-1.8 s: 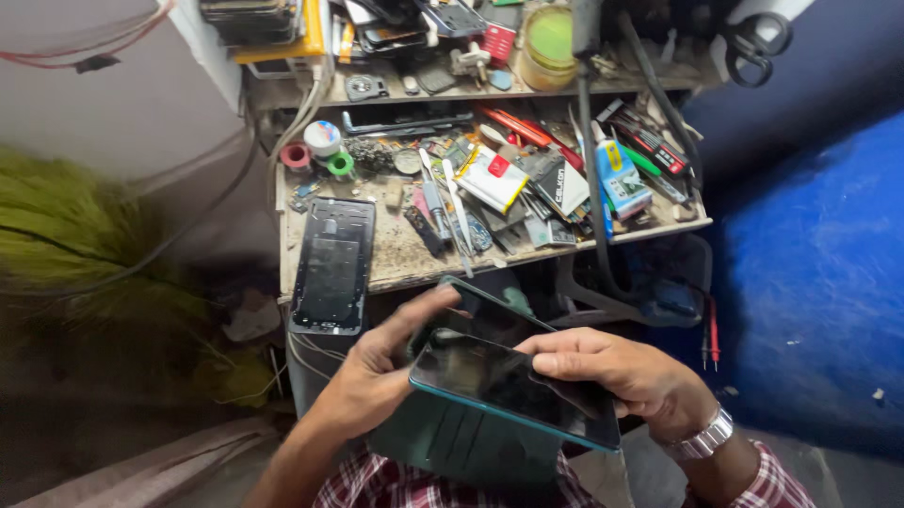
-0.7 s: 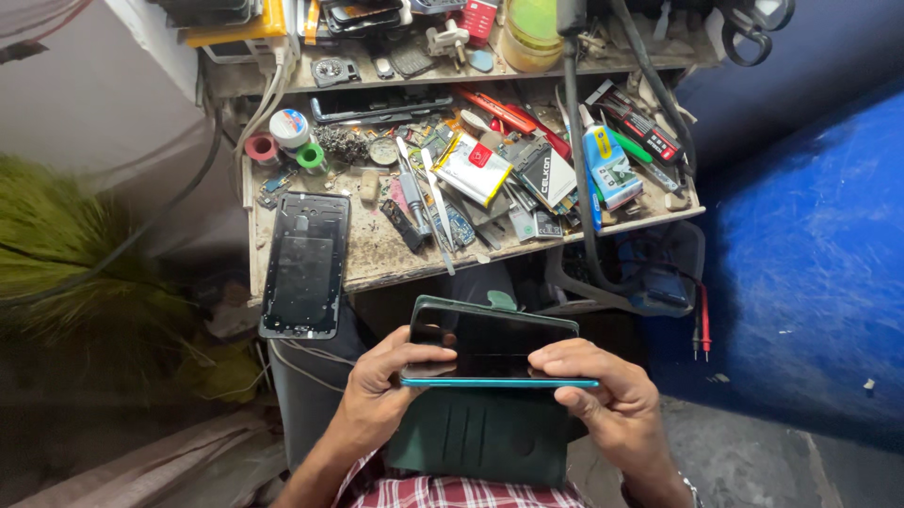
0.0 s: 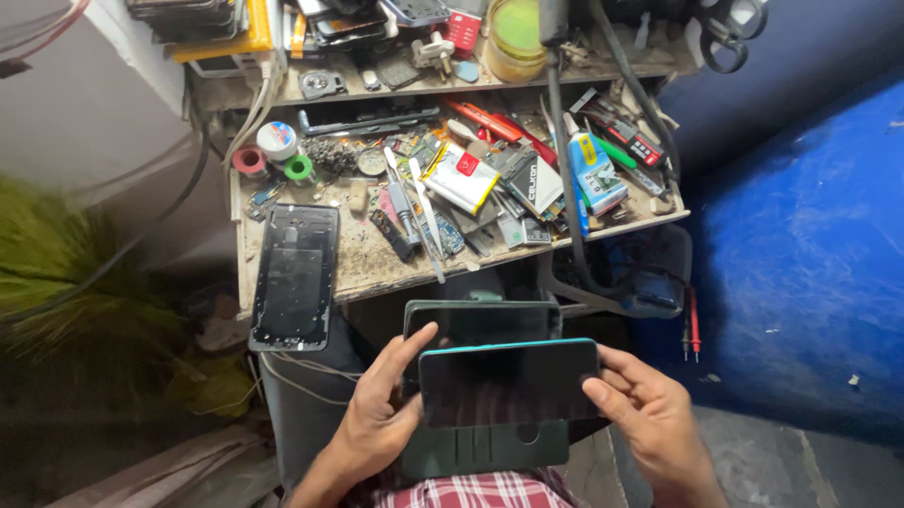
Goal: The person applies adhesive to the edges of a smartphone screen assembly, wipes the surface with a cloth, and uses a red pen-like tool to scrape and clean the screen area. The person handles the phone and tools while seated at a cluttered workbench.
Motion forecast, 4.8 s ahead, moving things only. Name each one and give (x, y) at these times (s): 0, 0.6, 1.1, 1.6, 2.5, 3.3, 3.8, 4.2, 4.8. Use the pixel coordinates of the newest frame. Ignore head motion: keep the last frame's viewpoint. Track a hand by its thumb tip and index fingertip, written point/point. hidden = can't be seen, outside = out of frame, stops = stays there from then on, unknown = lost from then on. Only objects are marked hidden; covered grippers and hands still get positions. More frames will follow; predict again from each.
teal smartphone: (508, 382) (532, 363) (518, 365) (522, 377) hidden hidden hidden hidden hidden
dark green flip case: (484, 423) (506, 405) (503, 404) (505, 414) (480, 352) outside outside stops
left hand: (417, 404)/(428, 330) (436, 392)/(439, 328) (443, 391)/(451, 351) (453, 362)/(458, 352) (457, 338)/(450, 309) (270, 393)/(257, 346) (257, 390)/(238, 371) (275, 367)/(280, 360) (253, 366)/(273, 357)
right hand: (594, 390)/(585, 347) (608, 377)/(602, 343) (593, 383)/(615, 341) (580, 398)/(571, 359) (548, 398)/(548, 358) outside outside outside (546, 189)/(546, 170)

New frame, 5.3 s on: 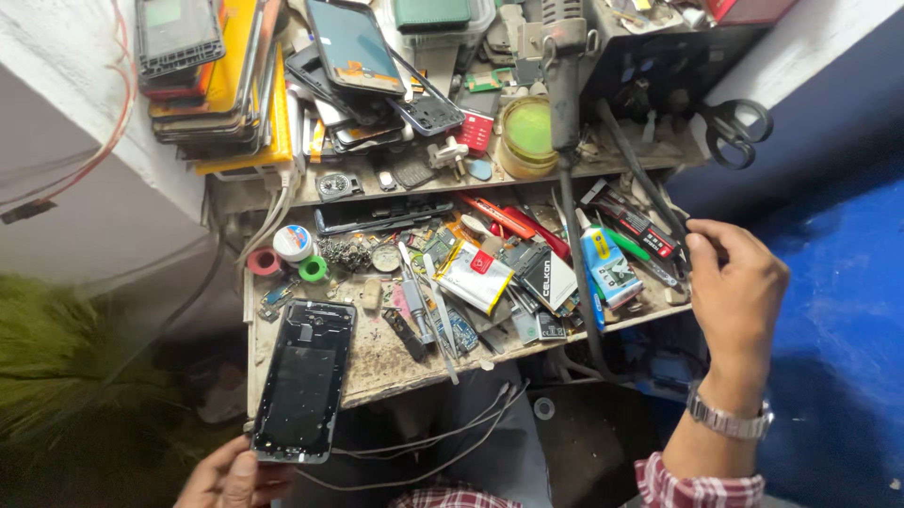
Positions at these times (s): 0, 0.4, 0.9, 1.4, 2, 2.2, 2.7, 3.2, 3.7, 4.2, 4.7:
black and red glue tube: (634, 223) (634, 223) (645, 204) (452, 374) (450, 444) (459, 429) (516, 385) (516, 377) (504, 379) (506, 376) (481, 375)
small black glue cap: hidden hidden hidden hidden (407, 437) (399, 427) (331, 393) (374, 389) stops
left hand: (243, 450)/(247, 437) (295, 451)/(275, 438) (341, 422)/(329, 406) (453, 489)/(429, 436) (384, 446)/(389, 434) (383, 430)/(383, 432) (327, 403)/(324, 386) (359, 373)/(337, 366) (346, 351)/(334, 349) (336, 313)/(335, 309) (321, 312)/(331, 302)
right hand: (692, 228)/(693, 219) (649, 243)/(663, 222) (679, 254)/(673, 247) (496, 384)/(474, 358) (477, 445)/(459, 401) (487, 427)/(468, 386) (536, 375)/(511, 350) (536, 368)/(514, 340) (523, 374)/(504, 341) (526, 374)/(508, 343) (493, 373)/(482, 338)

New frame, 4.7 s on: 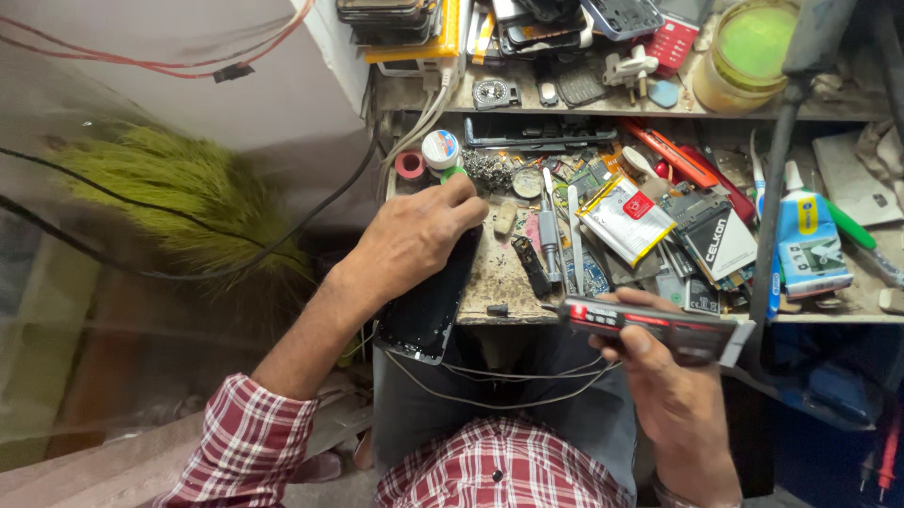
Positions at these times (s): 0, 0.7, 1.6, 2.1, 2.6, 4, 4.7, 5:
black phone frame assembly: (432, 286) (423, 289) (417, 292) stops
black and red glue tube: (654, 329) (571, 236) (557, 232) (557, 233) (556, 234) (549, 254) (551, 261) (549, 262)
right hand: (632, 331)/(623, 291) (546, 237)/(554, 216) (534, 234)/(541, 209) (532, 235)/(538, 213) (531, 236)/(536, 217) (524, 257)/(527, 239) stops

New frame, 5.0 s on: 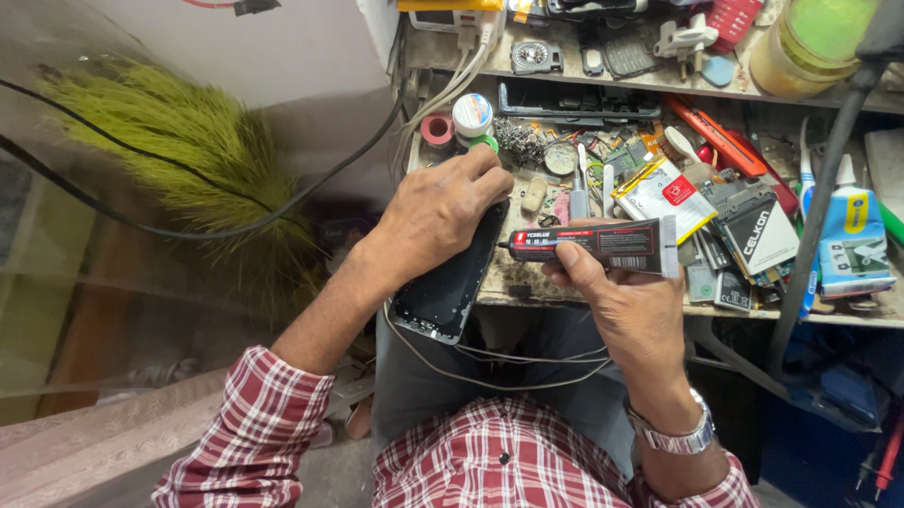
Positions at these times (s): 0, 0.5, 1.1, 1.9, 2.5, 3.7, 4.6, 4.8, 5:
black and red glue tube: (592, 246) (588, 252) (582, 263) (572, 290) (561, 312) (605, 319) (707, 260) (723, 262) (724, 265)
left hand: (492, 198)/(500, 186) (493, 197)/(499, 188) (494, 196)/(500, 185) (494, 194)/(500, 186) (489, 194)/(498, 187) (494, 195)/(502, 183) (488, 253)/(440, 188) (500, 288)/(440, 183) (480, 297)/(451, 186)
right hand: (566, 245)/(569, 226) (563, 253)/(565, 230) (559, 265)/(559, 246) (545, 297)/(549, 272) (535, 319)/(538, 295) (581, 327)/(582, 301) (740, 264)/(723, 235) (753, 266)/(734, 231) (754, 271)/(739, 232)

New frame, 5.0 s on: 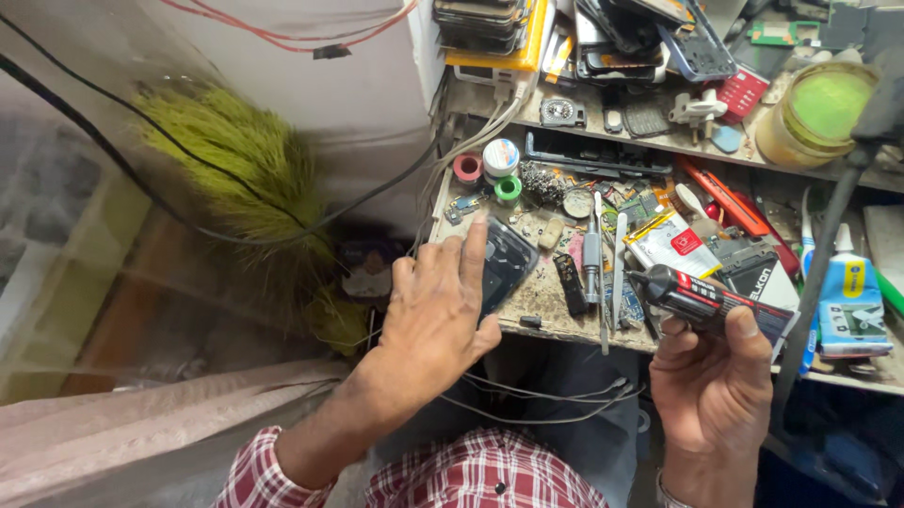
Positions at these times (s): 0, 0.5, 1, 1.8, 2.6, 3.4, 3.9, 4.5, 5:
black phone frame assembly: (469, 278) (445, 265) (447, 267) (450, 263) hidden (449, 262) stops
black and red glue tube: (716, 306) (703, 325) (675, 332) (605, 329) (598, 327) (595, 327) (593, 328) (592, 338) (589, 340)
left hand: (491, 322)/(472, 219) (474, 326)/(496, 282) (496, 313)/(496, 308) (498, 304)/(496, 294) unknown
right hand: (743, 313)/(730, 278) (719, 332)/(695, 305) (669, 332)/(660, 309) (580, 326)/(588, 300) (572, 324)/(581, 297) (571, 324)/(580, 297) (569, 324)/(578, 299) (567, 334)/(576, 310) (563, 340)/(572, 315)

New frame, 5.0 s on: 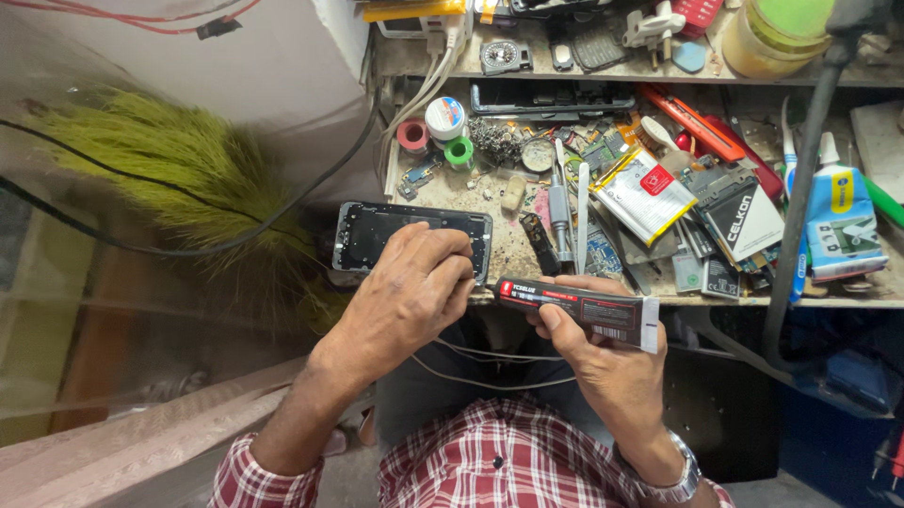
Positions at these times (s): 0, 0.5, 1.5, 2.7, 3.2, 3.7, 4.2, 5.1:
black and red glue tube: (576, 306) (581, 302) (587, 301) (634, 281) (658, 270) (690, 268) (655, 288) (366, 373)
left hand: (470, 281)/(467, 268) (469, 282)/(466, 268) (470, 279)/(467, 268) (473, 282)/(468, 270) (479, 301)/(483, 266) (481, 307)/(480, 278) (505, 353)/(493, 306) (390, 388)/(383, 338)
right hand: (549, 309)/(557, 281) (553, 302)/(561, 273) (559, 300)/(569, 271) (612, 278)/(615, 253) (662, 269)/(648, 244) (711, 270)/(683, 241) (713, 280)/(656, 261) (503, 315)/(504, 281)

